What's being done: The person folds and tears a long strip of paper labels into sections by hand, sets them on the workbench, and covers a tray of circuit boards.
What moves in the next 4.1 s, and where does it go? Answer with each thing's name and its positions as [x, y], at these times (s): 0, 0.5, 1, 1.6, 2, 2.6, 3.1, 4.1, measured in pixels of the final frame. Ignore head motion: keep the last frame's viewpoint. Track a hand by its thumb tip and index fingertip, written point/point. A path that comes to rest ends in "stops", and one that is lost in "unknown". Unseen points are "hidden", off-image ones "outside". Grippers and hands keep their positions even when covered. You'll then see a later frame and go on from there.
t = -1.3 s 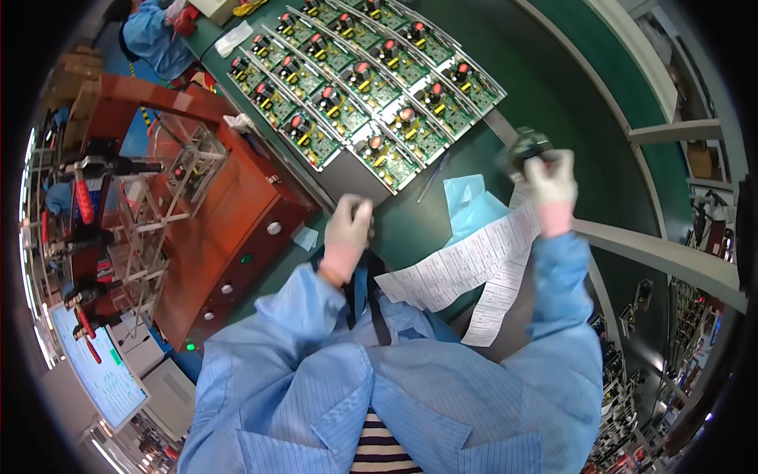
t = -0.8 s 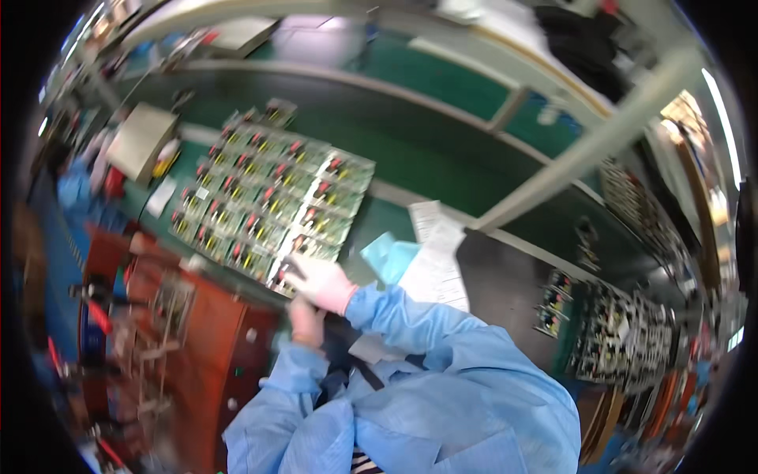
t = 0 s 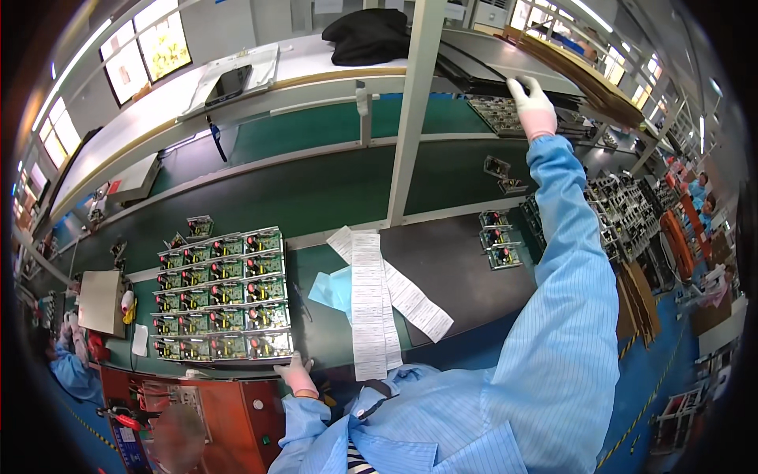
dark gray sheet with tape stripes: [503, 62] [520, 65] [573, 191] [280, 298] [220, 295] [227, 313] stops
long white label strip: [368, 305] [368, 305] [368, 305] [368, 305] [368, 305] [368, 305] [368, 305] [373, 262]
long white label strip: [398, 290] [398, 290] [398, 290] [398, 290] [398, 290] [398, 290] [393, 294] [316, 260]
left hand: [296, 352]/[277, 358] [306, 344]/[309, 350] [314, 357]/[313, 356] [336, 406]/[340, 402] [321, 431]/[326, 425] [312, 424]/[316, 419] [316, 393]/[318, 392] [355, 331]/[351, 331]
right hand: [510, 80]/[522, 79] [565, 93]/[561, 81] [592, 322]/[596, 305] [388, 357]/[379, 355] [272, 325]/[281, 329] [302, 351]/[307, 357] [379, 263]/[384, 263] [350, 247]/[354, 226]

